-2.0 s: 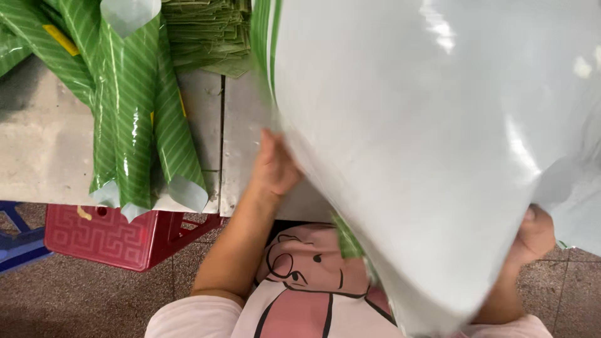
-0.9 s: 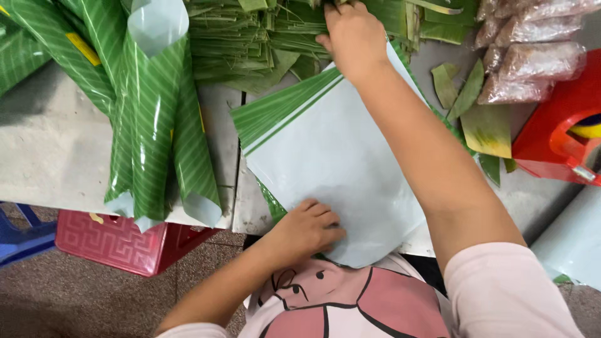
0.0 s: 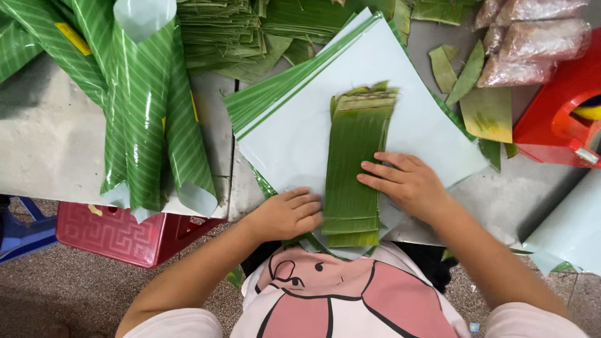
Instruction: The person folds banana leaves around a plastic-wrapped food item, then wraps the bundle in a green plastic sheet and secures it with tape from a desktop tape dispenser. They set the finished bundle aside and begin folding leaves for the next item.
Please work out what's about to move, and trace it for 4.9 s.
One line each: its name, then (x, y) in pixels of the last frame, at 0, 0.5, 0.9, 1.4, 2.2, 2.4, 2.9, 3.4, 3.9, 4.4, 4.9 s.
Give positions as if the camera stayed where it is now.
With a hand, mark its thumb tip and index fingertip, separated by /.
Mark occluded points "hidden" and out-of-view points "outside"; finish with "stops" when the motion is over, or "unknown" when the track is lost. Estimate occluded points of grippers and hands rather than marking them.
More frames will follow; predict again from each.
bunch of banana leaf strips: (357, 164) (349, 161) (349, 165) (354, 166) (353, 155) (354, 154) (355, 152) (360, 139) (360, 130) (357, 124) (358, 117)
plastic-wrapped pink food packet: (546, 40) (546, 40) (527, 37) (360, 194) (365, 186) (369, 179) hidden hidden hidden hidden hidden
green striped plastic wrapping sheet: (362, 136) (362, 136) (362, 136) (362, 136) (362, 136) (362, 136) (357, 141) (357, 142) (357, 141) (355, 140) (352, 146)
left hand: (309, 222)/(320, 212) (338, 229)/(356, 217) (334, 227)/(351, 215) (336, 227)/(347, 220) (339, 214)/(346, 186) (347, 191)/(346, 183) (349, 180)/(344, 173) (343, 179)/(332, 181) (339, 166)/(345, 147) (343, 179)/(343, 157) (345, 156)/(344, 133)
right hand: (385, 183)/(360, 175) (388, 183)/(367, 169) (534, 77)/(549, 40) (366, 215)/(357, 182) (358, 213)/(358, 170) (354, 215)/(372, 187) (342, 255)/(342, 234) (356, 183)/(361, 181) (361, 188)/(362, 170) (354, 185)/(361, 158) (355, 176)/(362, 152)

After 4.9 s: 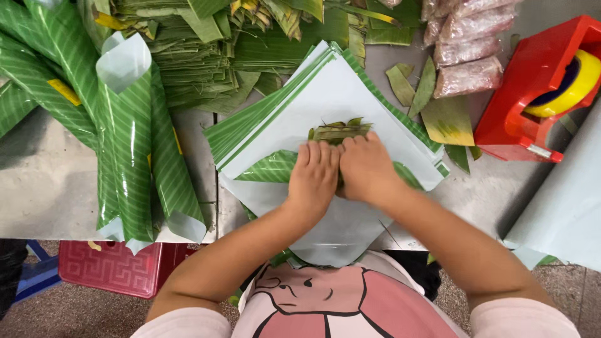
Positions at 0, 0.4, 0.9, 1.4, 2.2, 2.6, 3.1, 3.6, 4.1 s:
green striped plastic wrapping sheet: (331, 161) (334, 153) (339, 121) (376, 232) (327, 175) (342, 177) (299, 198) (82, 144) (77, 147)
bunch of banana leaf strips: (286, 47) (286, 47) (286, 47) (286, 47) (286, 47) (286, 47) (286, 47) (286, 47) (273, 36)
left hand: (330, 170)/(326, 149) (335, 154)/(332, 133) (338, 135)/(343, 103) (347, 200)/(350, 171) (325, 203)/(324, 156) (336, 216)/(325, 149) (286, 180)/(320, 191) (108, 130)/(64, 108) (302, 264)/(320, 252)
right hand: (343, 188)/(347, 165) (348, 179)/(354, 152) (349, 137)/(361, 121) (414, 173)/(407, 184) (511, 168)/(502, 172) (361, 222)/(363, 218) (321, 209)/(322, 202) (288, 70)/(287, 52) (331, 33)/(319, 22)

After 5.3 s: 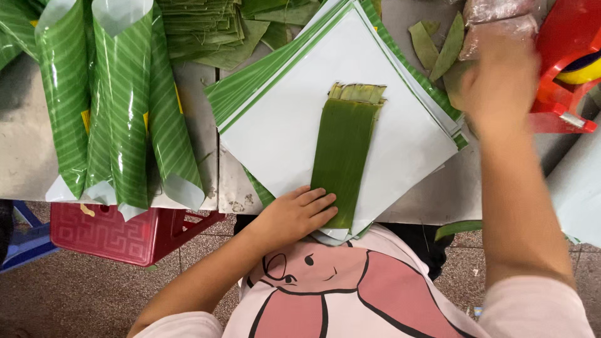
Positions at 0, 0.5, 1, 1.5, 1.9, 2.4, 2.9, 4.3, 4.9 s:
bunch of banana leaf strips: (344, 155) (336, 154) (342, 122) (342, 123) (343, 108) (343, 96) hidden hidden hidden
plastic-wrapped pink food packet: (500, 36) (403, 137) hidden hidden hidden hidden hidden hidden hidden
green striped plastic wrapping sheet: (340, 125) (340, 125) (340, 127) (338, 130) (338, 139) (337, 129) (343, 82) (333, 141) (343, 148)
left hand: (314, 223)/(332, 208) (317, 228)/(331, 214) (326, 169)/(330, 161) (337, 175)/(338, 154) (337, 150)/(336, 128) (336, 133)/(335, 111) (340, 90)/(346, 76) (327, 175)/(330, 129) (342, 193)/(334, 133)
right hand: (470, 83)/(470, 53) (403, 161)/(413, 125) (351, 190)/(352, 159) (348, 191)/(356, 166) (343, 170)/(350, 140) (349, 154)/(356, 127) (350, 121)/(368, 101) (545, 155)/(537, 157) (347, 182)/(355, 183)

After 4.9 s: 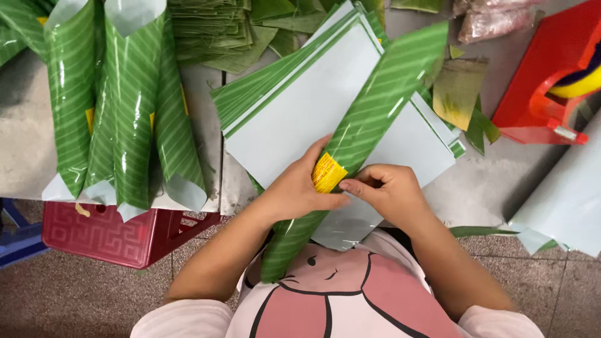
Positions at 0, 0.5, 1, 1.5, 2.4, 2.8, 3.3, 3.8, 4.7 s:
green striped plastic wrapping sheet: (346, 152) (278, 157) (72, 59) (71, 96) stops
broad banana leaf pieces: hidden hidden (308, 9) (302, 20) (358, 140) (356, 140) (363, 114) (371, 125) (371, 125)
bunch of banana leaf strips: hidden hidden hidden hidden (207, 41) (221, 51) (335, 154) (341, 164) (340, 152)
left hand: (342, 197)/(334, 139) (259, 158)/(301, 165) (110, 101)/(41, 68) (265, 149)/(264, 129) (241, 60)/(237, 52) (242, 75)/(243, 43) (321, 207)/(344, 203) (313, 232)/(320, 212) (321, 234)/(317, 229)
right hand: (346, 187)/(354, 188) (300, 180)/(311, 184) (293, 42)/(302, 0) (345, 24)/outside (363, 178)/(348, 159) (360, 180)/(346, 158) (358, 188)/(348, 171) (349, 204)/(333, 182) (339, 202)/(334, 184)

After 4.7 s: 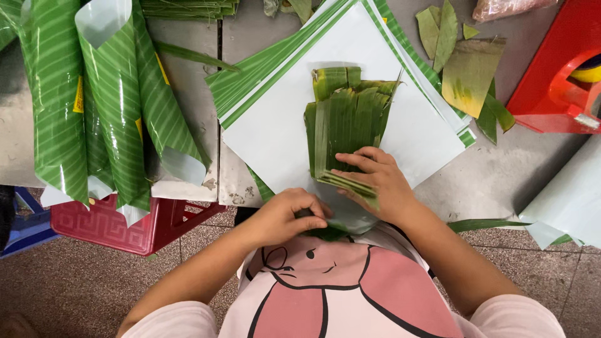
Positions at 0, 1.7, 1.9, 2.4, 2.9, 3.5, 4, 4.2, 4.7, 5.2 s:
broad banana leaf pieces: (377, 113) (377, 121) (377, 117) (373, 98) (373, 101) (374, 100) (376, 95) hidden hidden hidden
bunch of banana leaf strips: (344, 141) (342, 163) (339, 159) (337, 120) (337, 117) (335, 98) (336, 88) (337, 84) hidden hidden
plastic-wrapped pink food packet: hidden (507, 3) (350, 175) hidden hidden hidden hidden hidden hidden hidden
green striped plastic wrapping sheet: (344, 122) (343, 124) (343, 124) (341, 126) (336, 129) (341, 143) (345, 135) (342, 121) (350, 76) (385, 175)
left hand: (323, 225)/(319, 220) (322, 222)/(340, 207) (320, 222)/(337, 209) (341, 169)/(328, 152) (336, 176)/(337, 161) (341, 155)/(341, 129) (339, 142)/(338, 114) (344, 122)/(344, 102) (344, 92)/(354, 68) (337, 189)/(337, 139)
right hand: (343, 192)/(337, 174) (469, 66)/(487, 12) (370, 193)/(367, 155) (351, 189)/(361, 154) (347, 185)/(354, 158) (354, 159)/(363, 135) (354, 146)/(361, 120) (357, 144)/(363, 114) (356, 112)/(375, 92) (535, 130)/(517, 134)

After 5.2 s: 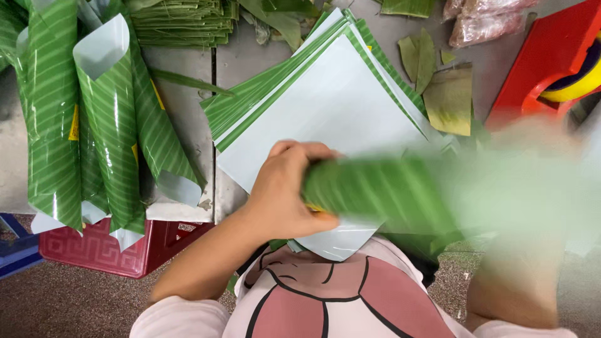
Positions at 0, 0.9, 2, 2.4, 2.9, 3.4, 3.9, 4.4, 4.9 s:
green striped plastic wrapping sheet: (376, 191) (340, 149) (105, 104) (85, 110) stops
bunch of banana leaf strips: hidden hidden (193, 25) (193, 25) (189, 20) (201, 61) (256, 130) (316, 138) (322, 137)
left hand: (330, 204)/(329, 157) (328, 190)/(330, 148) (154, 148)/(76, 122) (157, 80)/(137, 54) (227, 21)/(223, 17) (214, 97)/(216, 83) (238, 141)/(246, 123) (300, 149)/(314, 140) (315, 158)/(318, 143)
right hand: (512, 143)/(497, 146) (518, 165)/(510, 168) (318, 179)/(328, 179) (316, 186)/(319, 183) (315, 188)/(316, 185) (300, 123)/(287, 126) (285, 138)/(276, 126) (346, 195)/(328, 163) (340, 168)/(347, 141)

